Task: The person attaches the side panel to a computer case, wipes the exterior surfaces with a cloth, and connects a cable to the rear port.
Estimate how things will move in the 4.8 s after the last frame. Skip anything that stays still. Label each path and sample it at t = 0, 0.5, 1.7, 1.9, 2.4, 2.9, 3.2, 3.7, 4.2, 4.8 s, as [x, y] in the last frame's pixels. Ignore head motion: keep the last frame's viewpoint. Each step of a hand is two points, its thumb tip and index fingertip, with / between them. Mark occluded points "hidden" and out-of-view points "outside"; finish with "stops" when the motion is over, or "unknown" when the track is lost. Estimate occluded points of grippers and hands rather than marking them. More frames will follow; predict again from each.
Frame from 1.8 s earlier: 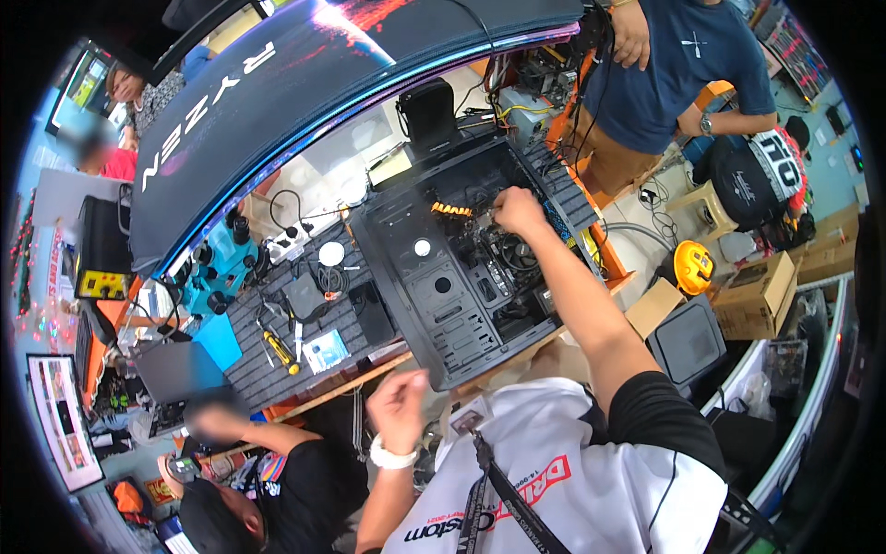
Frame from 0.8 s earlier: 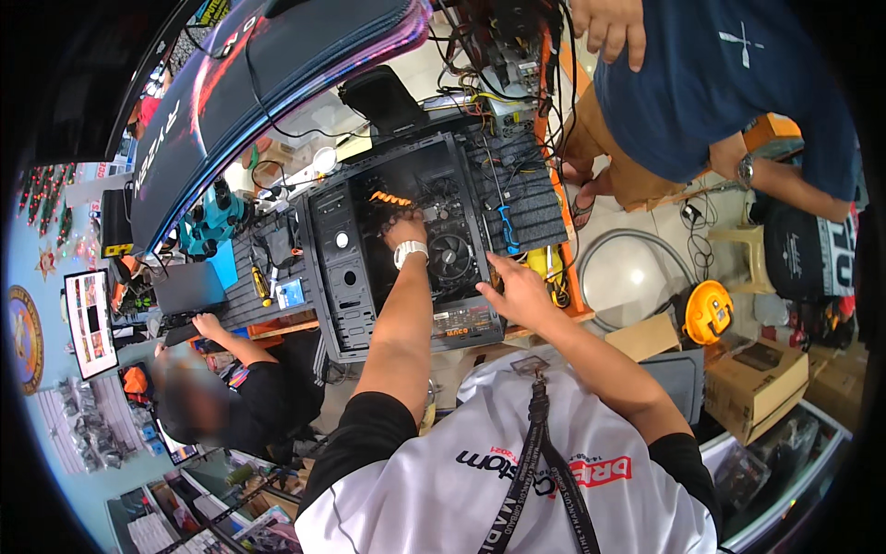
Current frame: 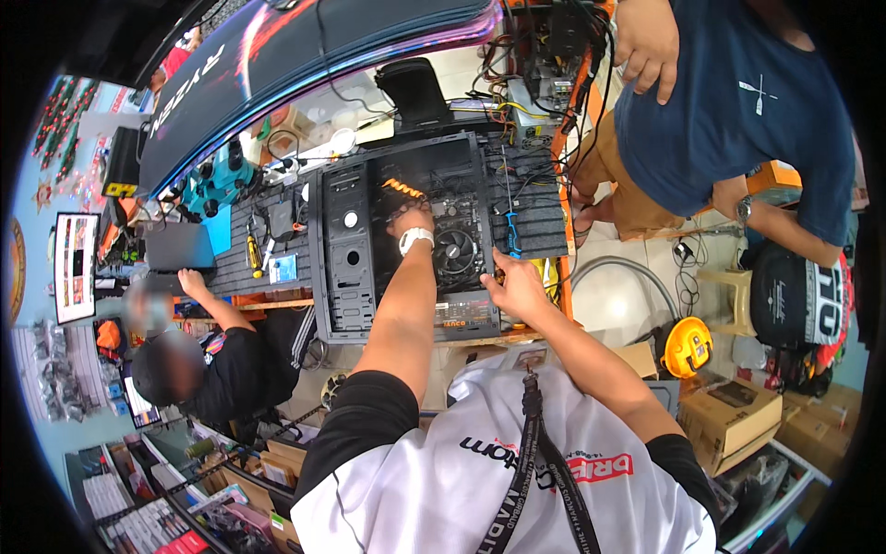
left hand: [427, 204]/[417, 210] [413, 294]/[408, 286] [350, 323]/[343, 306] [343, 331]/[343, 314] [341, 336]/[331, 321] [333, 335]/[329, 325] [321, 335]/[318, 331] stops
right hand: [485, 278]/[497, 251] [486, 269]/[496, 243] [478, 293]/[506, 263] [501, 286]/[530, 267] [525, 287]/[537, 280] [516, 292]/[520, 296] [521, 286]/[527, 295] [507, 295]/[505, 291] stops

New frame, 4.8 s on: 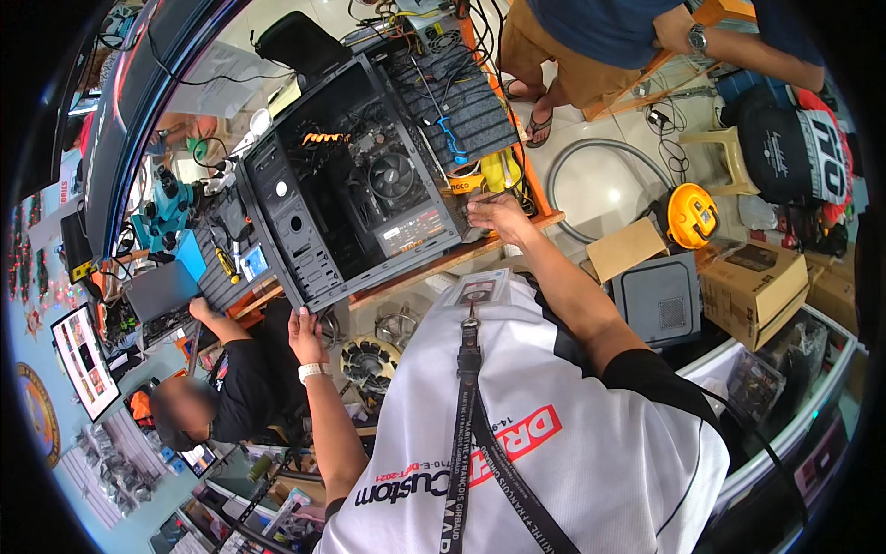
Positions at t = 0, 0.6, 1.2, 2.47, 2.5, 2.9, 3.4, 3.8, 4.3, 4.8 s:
black power cable: [504, 187] [508, 187] [533, 179] [540, 162] [539, 163] [580, 153] [574, 150] [574, 147] [573, 149] [563, 145]
left hand: [302, 308]/[298, 308] [306, 302]/[310, 301] [314, 297]/[304, 288] stops
right hand: [468, 204]/[466, 202] [470, 198]/[474, 206] [531, 209]/[525, 217] [489, 189]/[481, 192] [487, 189]/[481, 192] [552, 172]/[540, 176] [555, 175]/[547, 179] [552, 174]/[546, 176] [551, 174]/[544, 178] [537, 173]/[533, 181]

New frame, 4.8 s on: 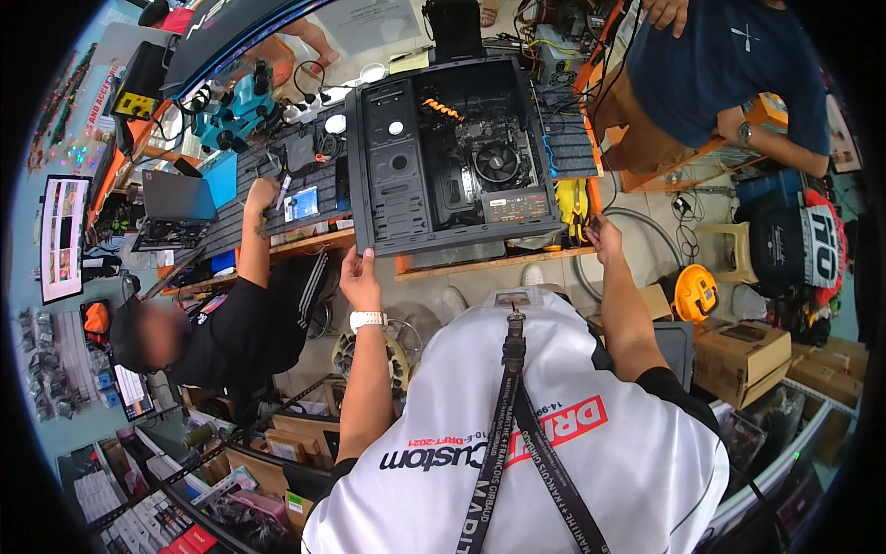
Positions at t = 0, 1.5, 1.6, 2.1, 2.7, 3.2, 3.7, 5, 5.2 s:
black power cable: [612, 199] [584, 215] [584, 215] [582, 206] [589, 210] [587, 221] [589, 211] stops
left hand: [367, 251]/[358, 245] [348, 251]/[342, 245] [349, 251]/[342, 244] [356, 254]/[347, 246] [342, 258]/[331, 255] [317, 262]/[316, 254] [430, 345]/[428, 342] [429, 316]/[425, 318] [443, 307]/[440, 309]
right hand: [597, 211]/[590, 217] [540, 216]/[539, 214] [543, 214]/[539, 215] [542, 214]/[539, 218] [585, 223]/[569, 237] [566, 249]/[563, 258] [567, 325]/[568, 323] [584, 289]/[591, 289] [577, 261]/[585, 270]

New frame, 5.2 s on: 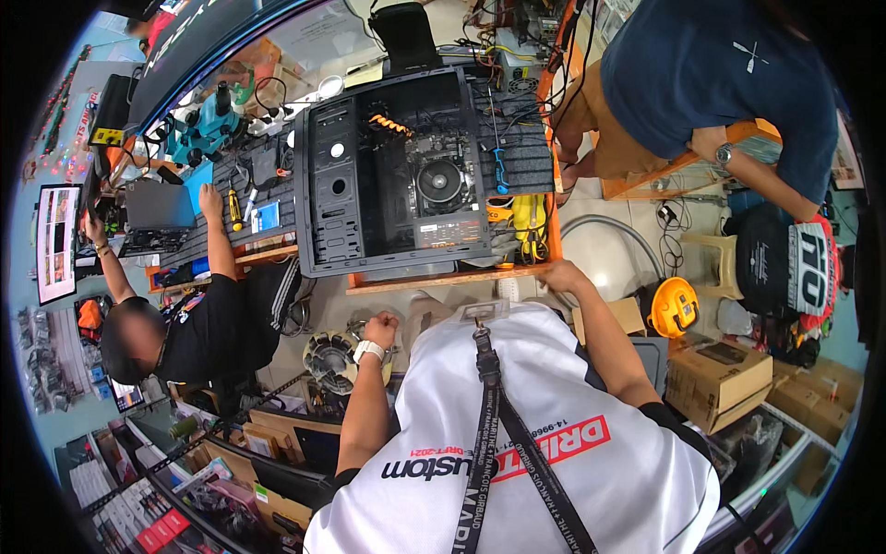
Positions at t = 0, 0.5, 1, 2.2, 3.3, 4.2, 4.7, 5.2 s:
black vented computer side panel: [647, 366] [647, 366] [647, 366] [647, 366] [647, 366] [664, 384] [657, 288] [597, 220]
left hand: [396, 318]/[395, 320] [453, 275]/[446, 256] [459, 265]/[448, 242] [346, 216]/[341, 240] [502, 251]/[502, 249] [546, 278]/[533, 285] [626, 214]/[620, 208] [629, 222]/[615, 220]
right hand: [534, 278]/[543, 287] [498, 231]/[492, 237] [496, 231]/[495, 237] [566, 266]/[563, 263] [556, 392]/[554, 399] [631, 412]/[624, 414] [666, 349]/[663, 343] [623, 267]/[626, 276]

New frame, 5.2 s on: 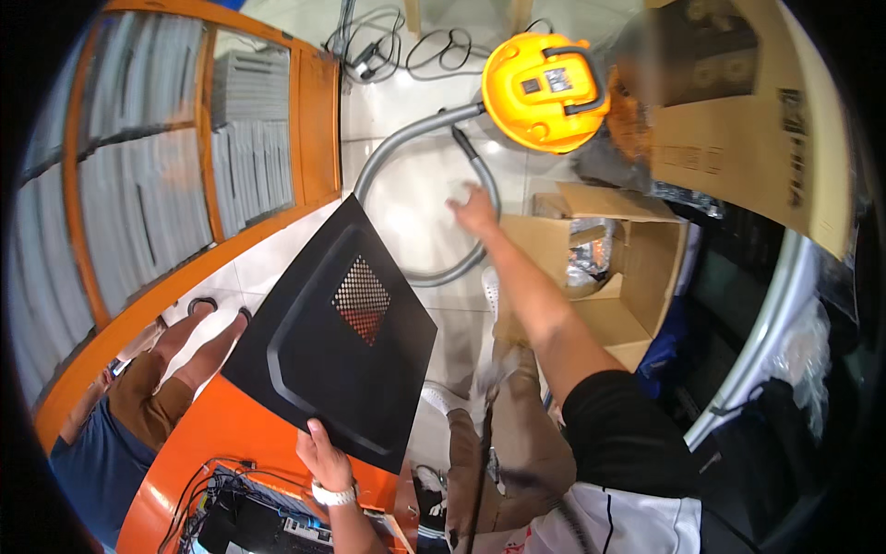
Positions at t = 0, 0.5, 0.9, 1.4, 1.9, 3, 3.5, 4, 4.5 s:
black vented computer side panel: [339, 332] [362, 357] [347, 363] [339, 397] [298, 423] outside outside outside outside
gray vacuum hose with black nozzle: [368, 173] [364, 243] [356, 224] [384, 222] [379, 238] outside [535, 522] [553, 502] [483, 541]
left hand: [308, 420]/[317, 401] [343, 452]/[354, 448] [323, 459]/[336, 450] [312, 483]/[327, 465] [303, 493]/[326, 484] outside outside outside outside
right hand: [446, 200]/[466, 181] [477, 195]/[487, 177] [462, 216]/[473, 197] [514, 139]/[521, 121] [503, 134]/[511, 101] outside [471, 510]/[457, 474] [475, 500]/[472, 447] outside

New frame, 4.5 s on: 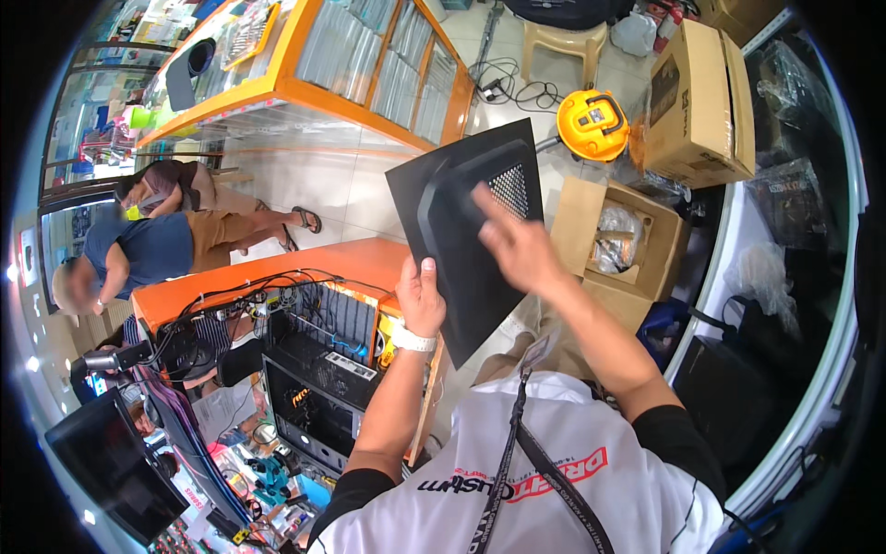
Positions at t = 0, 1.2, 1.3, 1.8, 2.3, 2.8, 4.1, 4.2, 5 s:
black vented computer side panel: [464, 235] [381, 246] [383, 248] [392, 292] [415, 308] [420, 296] [394, 268] [391, 265] [411, 283]
gray vacuum hose with black nozzle: [545, 144] [529, 267] [530, 270] [515, 243] [537, 317] [546, 304] [536, 260] [535, 265] [537, 328]
left hand: [425, 258]/[431, 244] [290, 285]/[303, 264] [284, 296]/[296, 273] [322, 341]/[335, 315] [366, 364]/[371, 339] [375, 353]/[378, 328] [281, 309]/[294, 290] [278, 309]/[290, 290] [353, 331]/[363, 314]
right hand: [484, 232]/[479, 193] [502, 344]/[491, 319] [521, 320]/[519, 289] [472, 308]/[468, 272] [519, 237]/[520, 204] [526, 228]/[528, 199] [542, 228]/[535, 198] [545, 244]/[536, 215] [491, 262]/[494, 225]

